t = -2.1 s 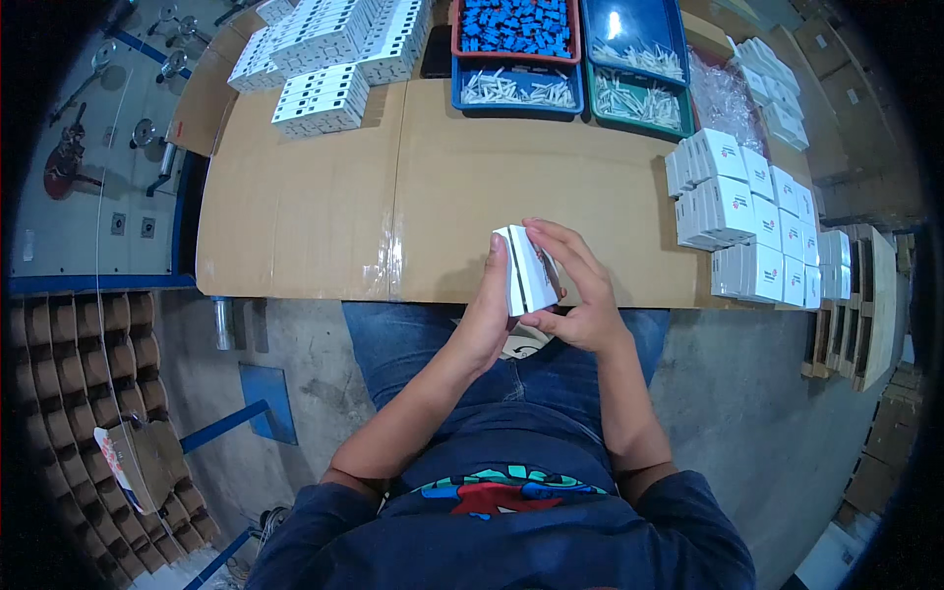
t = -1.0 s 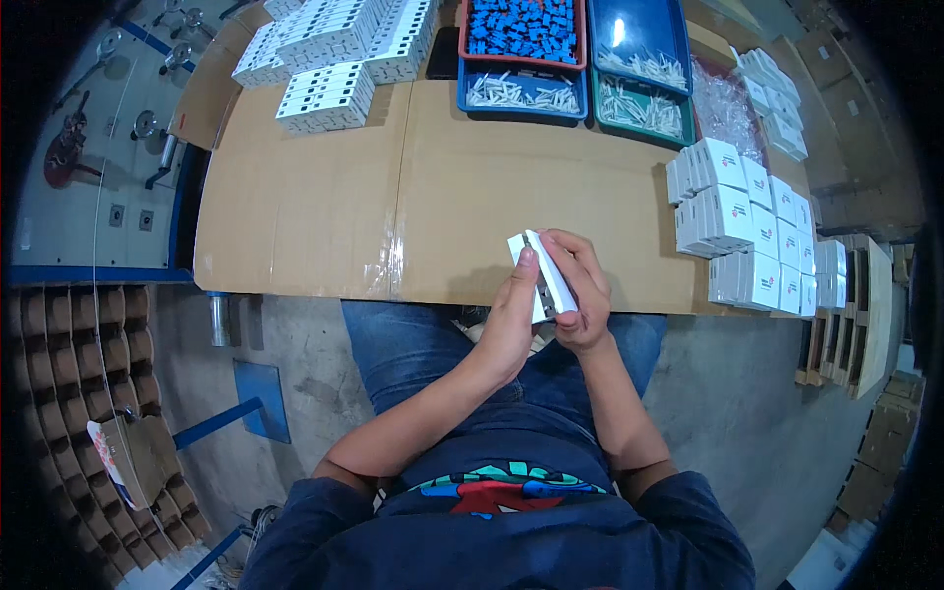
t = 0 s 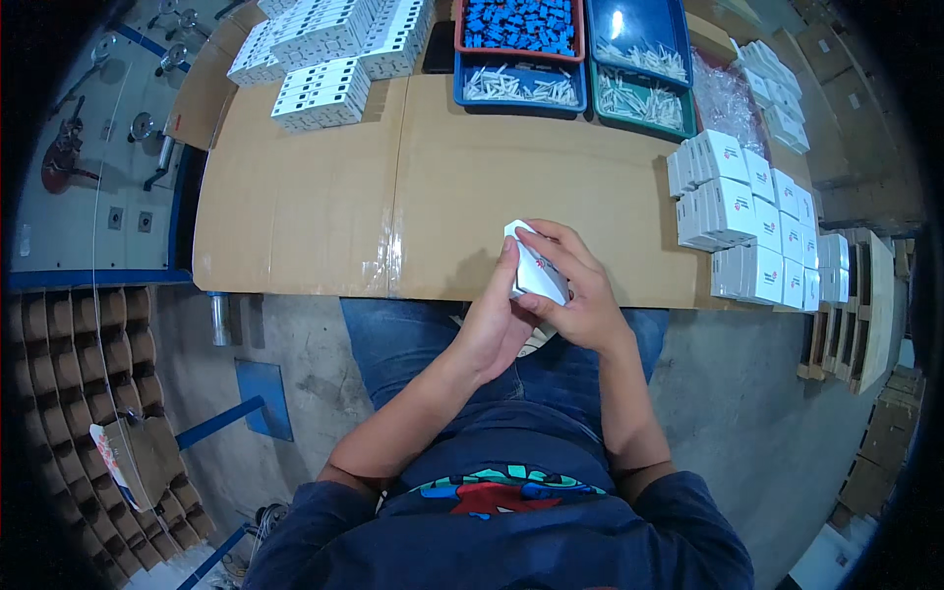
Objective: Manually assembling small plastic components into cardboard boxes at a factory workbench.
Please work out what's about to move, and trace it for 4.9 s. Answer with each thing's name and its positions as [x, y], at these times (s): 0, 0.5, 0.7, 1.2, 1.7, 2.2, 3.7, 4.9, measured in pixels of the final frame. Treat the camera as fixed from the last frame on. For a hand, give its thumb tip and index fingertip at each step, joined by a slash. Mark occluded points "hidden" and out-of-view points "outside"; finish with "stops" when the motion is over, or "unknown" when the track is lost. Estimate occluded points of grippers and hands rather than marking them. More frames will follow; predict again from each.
left hand: [501, 235]/[551, 240] [506, 244]/[544, 240] [506, 243]/[545, 239] [535, 252]/[542, 242] [547, 267]/[537, 244] [547, 265]/[537, 246] [509, 235]/[562, 241] [515, 240]/[552, 247]
right hand: [519, 298]/[522, 233] [527, 290]/[525, 238] [527, 291]/[526, 236] [566, 287]/[541, 225] [559, 278]/[538, 239] [571, 265]/[540, 237] [572, 275]/[536, 234] [527, 318]/[535, 230]

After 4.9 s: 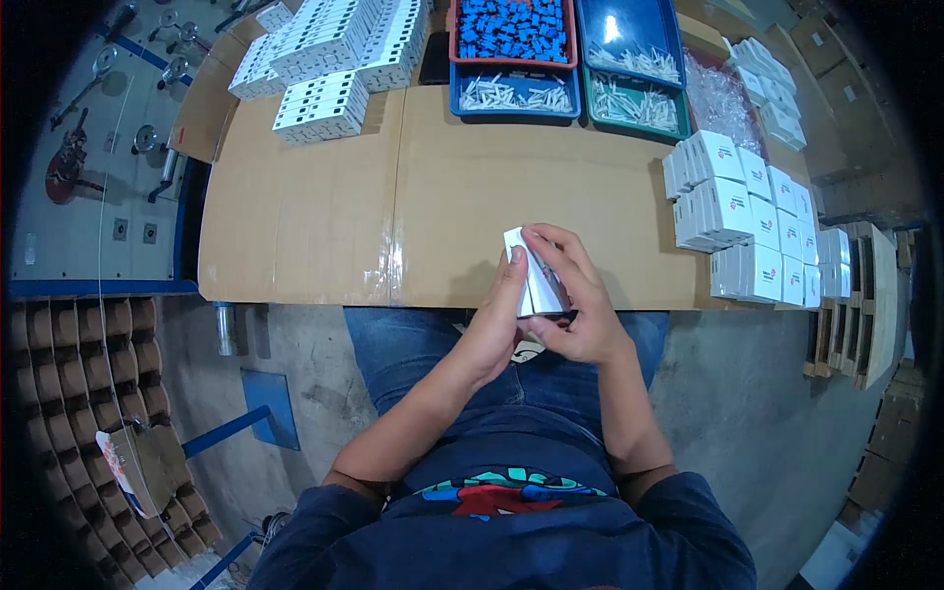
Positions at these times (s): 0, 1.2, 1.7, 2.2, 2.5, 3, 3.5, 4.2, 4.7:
white square plastic box base: [522, 276] [523, 285] [520, 277] [511, 280] [518, 260] [497, 253] [496, 255] [497, 261] [525, 265]
white square plastic lid: [546, 276] [545, 279] [539, 275] [532, 283] [539, 263] [516, 243] [515, 245] [525, 254] [589, 225]
left hand: [510, 247]/[548, 253] [517, 264]/[547, 258] [508, 262]/[537, 257] [493, 264]/[525, 257] [497, 263]/[529, 252] [538, 283]/[486, 218] [488, 233]/[498, 221] [495, 235]/[537, 233] [495, 241]/[534, 219]
right hand: [523, 323]/[529, 237] [556, 320]/[530, 245] [548, 316]/[522, 244] [535, 316]/[516, 247] [528, 298]/[528, 228] [546, 289]/[541, 224] [520, 298]/[528, 238] [521, 312]/[514, 213] [628, 254]/[580, 188]

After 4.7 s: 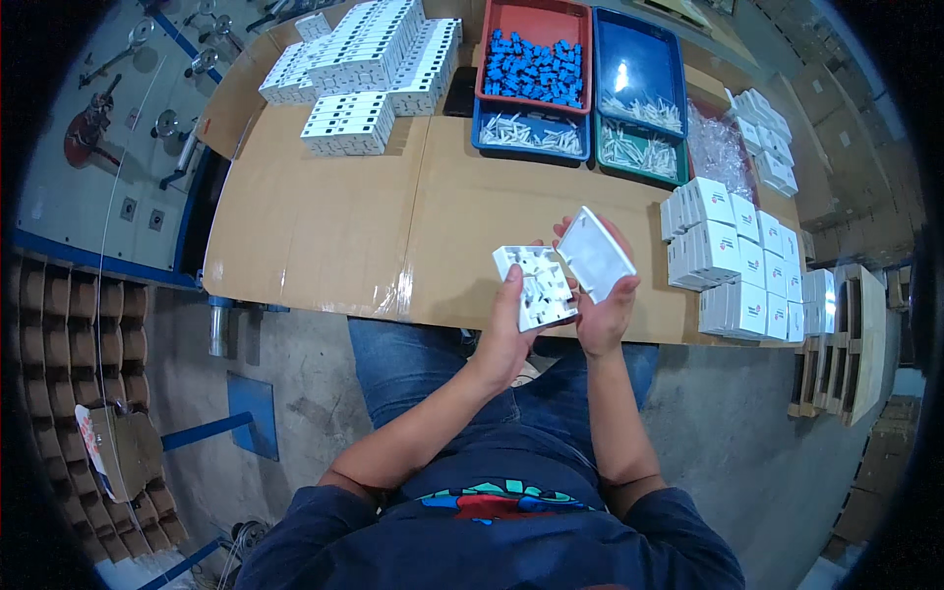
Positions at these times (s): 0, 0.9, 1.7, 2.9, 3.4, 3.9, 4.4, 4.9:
white square plastic box base: [535, 286] [505, 260] [510, 249] stops
white square plastic lid: [594, 254] [572, 256] stops
small clear plastic bag: hidden hidden hidden hidden hidden hidden [763, 143] [628, 276]
left hand: [509, 263]/[543, 248] [506, 291]/[476, 234] [509, 285]/[479, 231] [468, 273]/[457, 248] [471, 280]/[452, 255] [472, 281]/[454, 254] [469, 261]/[460, 240] [610, 259]/[613, 252]
right hand: [627, 280]/[587, 223] [575, 268]/[580, 234] [576, 287]/[572, 257] [752, 168]/[749, 165] [717, 147]/[715, 143] [728, 139]/[728, 136] [764, 135]/[759, 122] [636, 269]/[639, 235]

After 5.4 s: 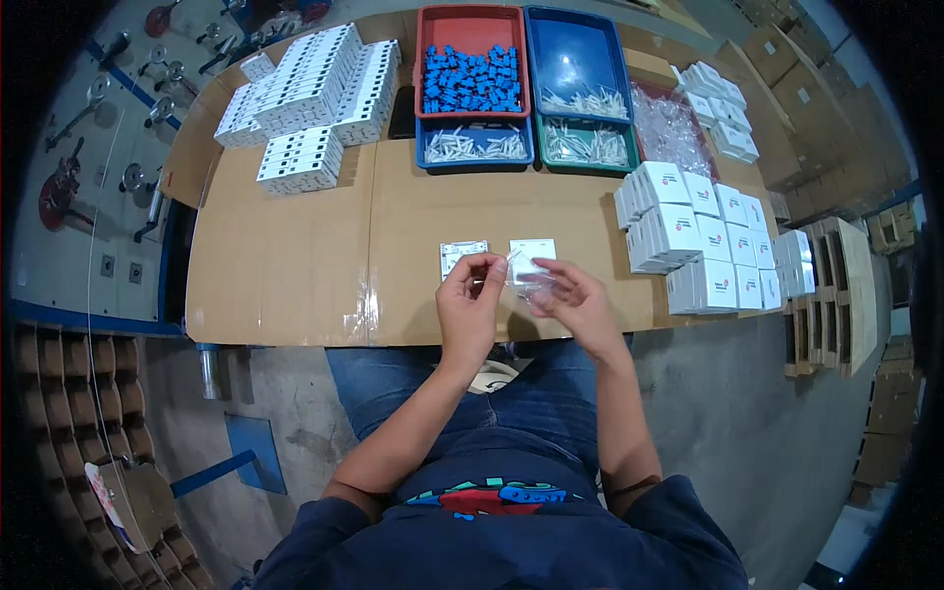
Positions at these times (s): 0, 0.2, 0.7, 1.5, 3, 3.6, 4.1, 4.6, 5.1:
small clear plastic bag: [519, 274] [504, 279] [503, 273] [471, 296] [466, 289] [483, 297] [480, 302] [478, 304] [475, 309]
small white plastic peg: hidden hidden hidden hidden [592, 124] [492, 277] [484, 296] [482, 309] [479, 314]
left hand: [500, 263]/[500, 262] [492, 258]/[491, 256] [497, 265]/[494, 254] [466, 290]/[474, 288] [474, 287]/[466, 281] [481, 293]/[487, 288] [478, 295]/[485, 292] [468, 290]/[482, 291] [465, 290]/[473, 290]
right hand: [539, 287]/[538, 266] [515, 303]/[507, 288] [525, 276]/[516, 271] [540, 240]/[537, 233] [589, 123]/[594, 115] [499, 275]/[502, 263] [490, 290]/[494, 283] [491, 300]/[494, 292] [489, 302]/[492, 300]

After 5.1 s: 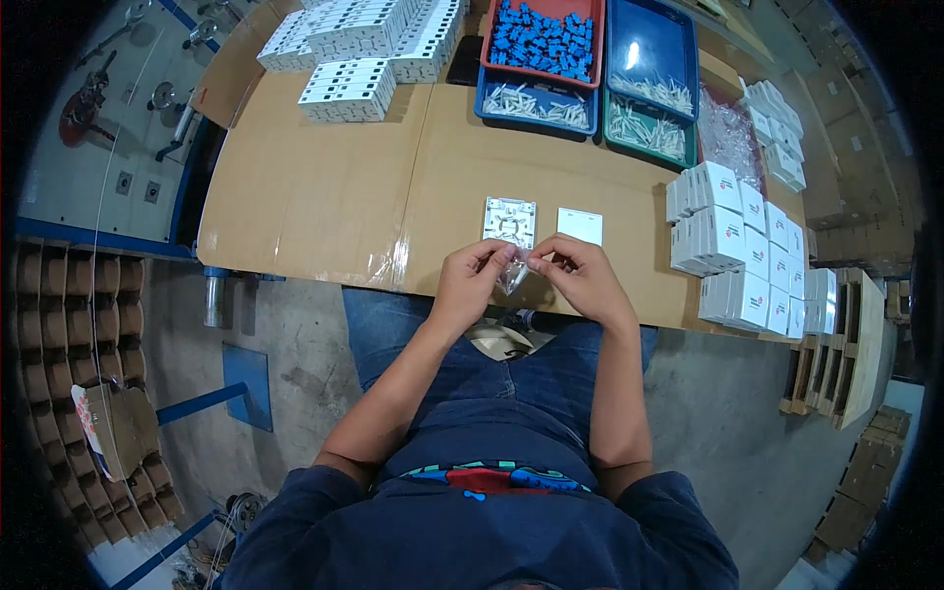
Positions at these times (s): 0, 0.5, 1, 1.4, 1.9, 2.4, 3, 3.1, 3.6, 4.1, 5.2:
small clear plastic bag: [515, 270] [515, 266] [513, 257] [514, 256] [476, 240] [484, 238] [489, 238] [493, 238] [509, 245] stops
small white plastic peg: hidden hidden hidden hidden hidden [561, 111] [531, 211] [522, 220] [511, 239] [504, 244] hidden
left hand: [507, 249]/[515, 250] [504, 245]/[512, 248] [507, 247]/[508, 244] [507, 254]/[508, 255] [475, 238]/[478, 237] [484, 242]/[480, 239] [489, 243]/[483, 235] [489, 244]/[484, 234] [507, 255]/[501, 239] [505, 256]/[501, 236] [507, 257]/[507, 226]
right hand: [533, 265]/[535, 264] [535, 260]/[535, 257] [535, 257]/[535, 254] [531, 243]/[530, 242] [568, 114]/[563, 108] [566, 112]/[566, 112] [537, 215]/[534, 207] [529, 226]/[527, 217] [517, 241]/[519, 236] [511, 243]/[512, 240] [521, 246]/[522, 241]

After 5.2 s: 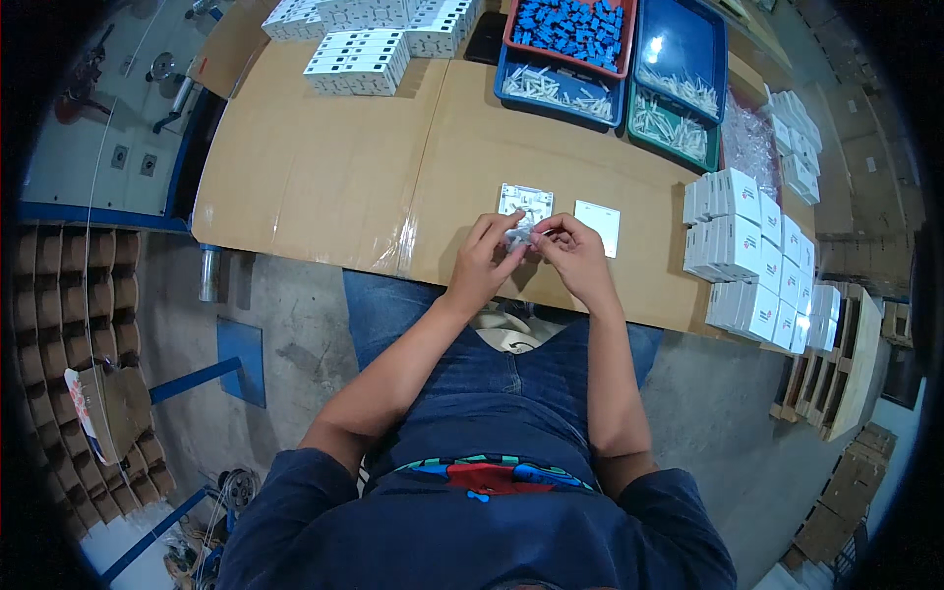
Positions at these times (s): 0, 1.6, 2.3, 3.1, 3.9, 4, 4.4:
small clear plastic bag: [518, 236] [495, 238] [500, 236] [512, 231] stops
small white plastic peg: hidden hidden [600, 194] [535, 215] [517, 223] stops
left hand: [520, 247]/[523, 216] [508, 241]/[500, 215] [514, 239]/[503, 213] [520, 240]/[514, 213] [518, 240]/[515, 212] stops
right hand: [534, 237]/[536, 232] [648, 123]/[650, 120] [604, 196]/[608, 190] [540, 220]/[545, 215] [527, 230]/[525, 222] stops

